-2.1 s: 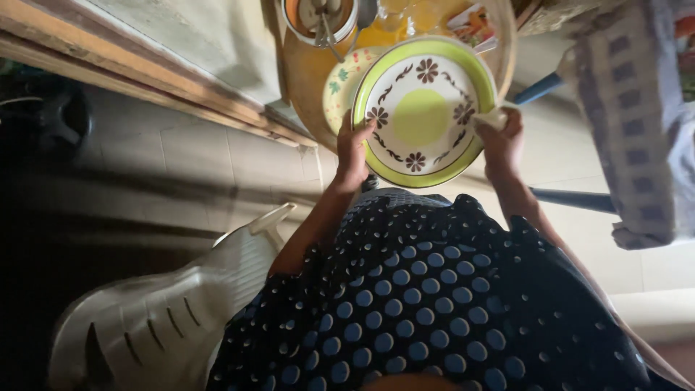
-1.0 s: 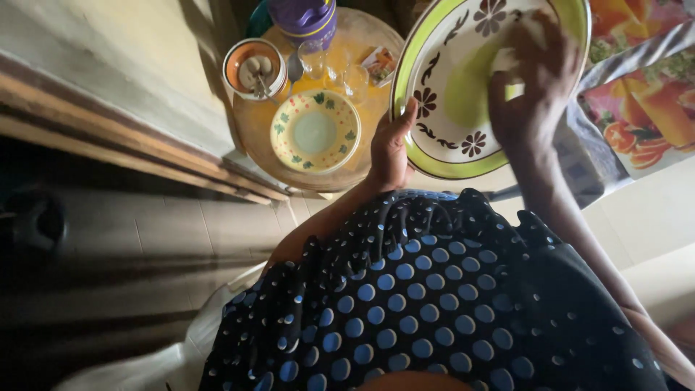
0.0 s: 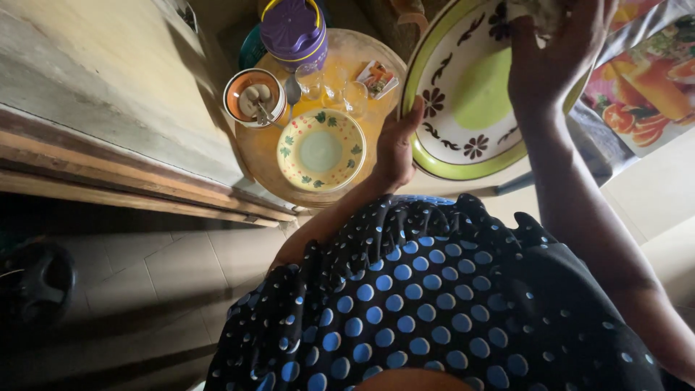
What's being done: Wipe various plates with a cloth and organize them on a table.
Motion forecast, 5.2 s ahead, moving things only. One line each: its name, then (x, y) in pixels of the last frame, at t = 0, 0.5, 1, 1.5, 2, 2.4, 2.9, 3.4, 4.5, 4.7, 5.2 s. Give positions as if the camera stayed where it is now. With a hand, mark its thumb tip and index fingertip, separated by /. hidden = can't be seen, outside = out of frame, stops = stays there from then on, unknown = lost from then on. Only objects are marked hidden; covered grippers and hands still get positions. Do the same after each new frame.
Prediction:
green-rimmed floral plate: (491, 81) (473, 68) (454, 64) (456, 66) (443, 55) (454, 59) (473, 60) (469, 58) (469, 79) (461, 77) (450, 71)
small white cloth: (538, 13) (418, 126) (475, 115) (501, 59) (446, 132) (457, 115) (467, 73) (447, 144) (406, 125) (411, 151) (463, 126)
left hand: (415, 105)/(426, 97) (379, 94)/(413, 90) (366, 97)/(389, 82) (367, 102)/(382, 87) (359, 95)/(383, 75) (367, 98)/(388, 78) (383, 101)/(394, 86) (378, 94)/(399, 78) (374, 113)/(403, 112) (364, 109)/(397, 96) (358, 106)/(386, 87)
right hand: (524, 40)/(555, 1) (417, 135)/(406, 130) (488, 111)/(476, 118) (515, 71)/(502, 62) (452, 142)/(441, 130) (457, 123)/(454, 111) (472, 90)/(461, 71) (462, 153)/(443, 148) (408, 139)/(395, 132) (418, 165)/(405, 160) (467, 127)/(459, 136)

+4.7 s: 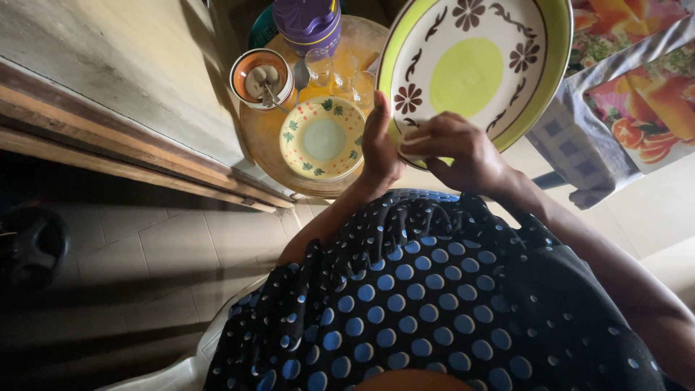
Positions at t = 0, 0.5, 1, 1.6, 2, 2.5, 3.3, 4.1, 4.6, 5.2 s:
green-rimmed floral plate: (472, 72) (462, 64) (472, 79) (441, 47) (444, 45) (470, 63) (437, 45) (449, 45) (427, 38) (423, 33)
small white cloth: (415, 142) (470, 121) (461, 8) (483, 89) (423, 133) (433, 26) (415, 140) (520, 47) (447, 117) (485, 119)
left hand: (371, 97)/(406, 86) (365, 93)/(395, 76) (380, 100)/(409, 87) (348, 93)/(369, 77) (383, 104)/(363, 75) (369, 103)/(387, 87) (362, 100)/(371, 73) (350, 93)/(374, 75) (343, 93)/(357, 73) (324, 88)/(346, 58)
right hand: (421, 158)/(408, 152) (474, 123)/(465, 131) (495, 7)/(467, 19) (490, 99)/(479, 96) (428, 147)/(413, 133) (436, 51)/(427, 29) (420, 151)/(411, 150) (529, 65)/(513, 52) (454, 124)/(441, 121) (524, 92)/(486, 87)

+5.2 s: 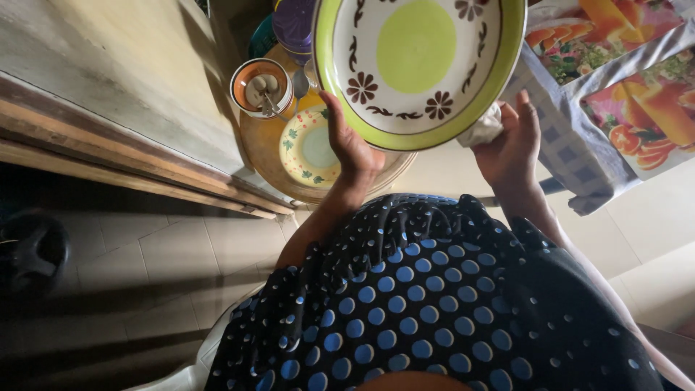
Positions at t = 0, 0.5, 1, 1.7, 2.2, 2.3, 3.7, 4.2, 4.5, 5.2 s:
green-rimmed floral plate: (419, 46) (459, 63) (521, 47) (444, 98) (452, 90) (455, 91) (457, 89) (463, 93) (467, 94) (463, 98)
small white cloth: (481, 129) hidden hidden (482, 117) (513, 119) (526, 99) (460, 119) (530, 77) (470, 85) (537, 42)
left hand: (321, 100)/(343, 71) (350, 94)/(383, 73) (438, 110)/(414, 44) (422, 109)/(414, 82) (427, 132)/(425, 102) (430, 136)/(430, 105) (437, 148)/(437, 121) (441, 150)/(440, 118) (442, 153)/(442, 130) (430, 159)/(435, 127)
right hand: (519, 104)/(482, 98) (485, 118)/(482, 101) (547, 102)/(567, 97) (478, 134)/(481, 120) (517, 118)/(517, 105) (529, 98)/(538, 81) (454, 145)/(454, 133) (519, 98)/(519, 86) (483, 107)/(468, 103) (540, 53)/(537, 30)

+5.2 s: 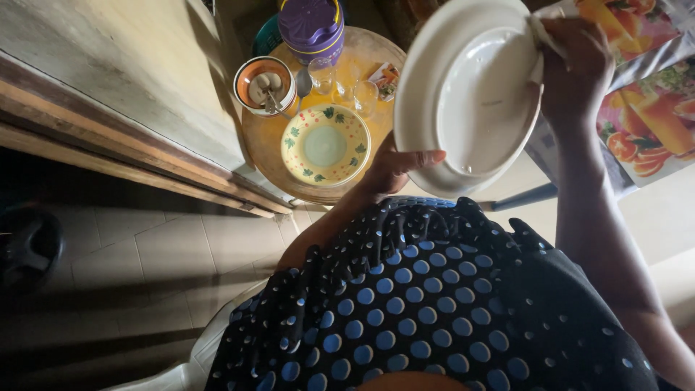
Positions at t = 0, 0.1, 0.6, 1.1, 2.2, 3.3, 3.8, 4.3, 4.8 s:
green-rimmed floral plate: (469, 96) (465, 90) (446, 72) (434, 66) (439, 79) (424, 59) (434, 60) (437, 74) (421, 69)
small white cloth: (542, 43) (548, 58) (524, 113) (423, 132) (451, 106) (496, 61) (423, 64) outside (502, 83)
left hand: (435, 154)/(440, 124) (430, 150)/(435, 117) (418, 124)/(413, 95) (404, 110)/(411, 101) (383, 107)/(405, 95) (371, 91)/(388, 73) (388, 97)/(405, 86) (381, 100)/(397, 96) (361, 85)/(382, 81)
right hand: (544, 54)/(542, 31) (544, 69)/(544, 53) (510, 129)/(524, 107) (435, 149)/(418, 138) (452, 126)/(447, 107) (491, 84)/(489, 68) (425, 93)/(414, 72) (464, 1)/outside (495, 97)/(500, 76)

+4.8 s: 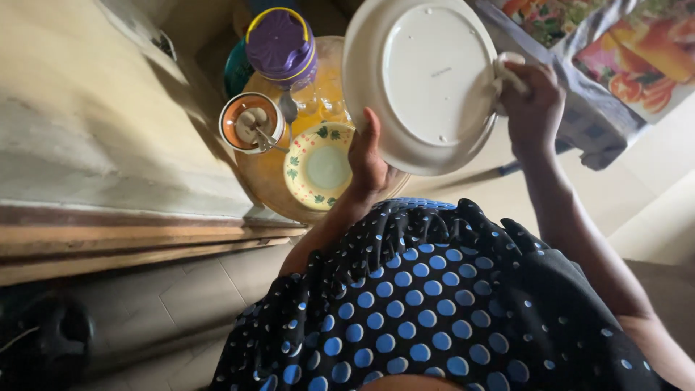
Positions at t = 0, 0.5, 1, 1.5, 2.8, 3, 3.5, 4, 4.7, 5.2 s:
green-rimmed floral plate: (421, 81) (435, 70) (455, 67) (504, 67) (665, 111) (673, 105) outside (677, 59) outside outside
small white cloth: (508, 74) (486, 143) (481, 158) (591, 110) outside hidden hidden hidden outside outside
left hand: (364, 115)/(381, 102) (382, 106)/(398, 86) (398, 104)/(418, 83) (428, 96)/(448, 74) (580, 85)/(625, 81) (579, 74)/(620, 74) (599, 5)/(634, 15) (542, 6)/(571, 14) (633, 5)/(635, 7) (682, 6)/(663, 21)
right hand: (505, 89)/(505, 68) (469, 151)/(486, 134) (481, 175)/(472, 162) (584, 126)/(587, 116) outside outside outside outside outside outside

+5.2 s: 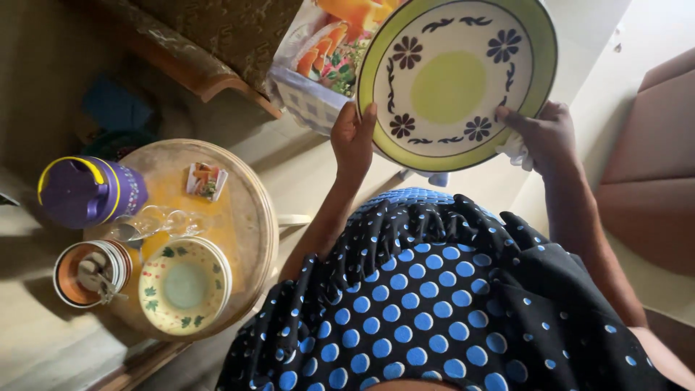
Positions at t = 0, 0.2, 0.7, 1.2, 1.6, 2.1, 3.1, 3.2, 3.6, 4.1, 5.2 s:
green-rimmed floral plate: (455, 80) (450, 77) (446, 43) (430, 37) (437, 33) (481, 15) (550, 4) (554, 4) outside outside outside
small white cloth: (517, 150) (520, 135) (511, 111) (496, 97) (510, 76) (555, 51) (621, 49) (624, 51) (660, 24) outside outside
left hand: (373, 108)/(368, 121) (374, 112)/(375, 117) (373, 61)/(374, 64) (372, 56)/(367, 61) (385, 59)/(382, 67) (437, 40)/(434, 44) (501, 26)/(497, 29) (505, 23)/(500, 27) outside/(535, 4) outside outside
right hand: (504, 112)/(503, 104) (502, 103)/(501, 97) (493, 75)/(491, 73) (477, 64)/(475, 63) (486, 48)/(481, 49) (529, 26)/(520, 29) (598, 22)/(586, 23) (601, 23)/(588, 25) outside outside outside

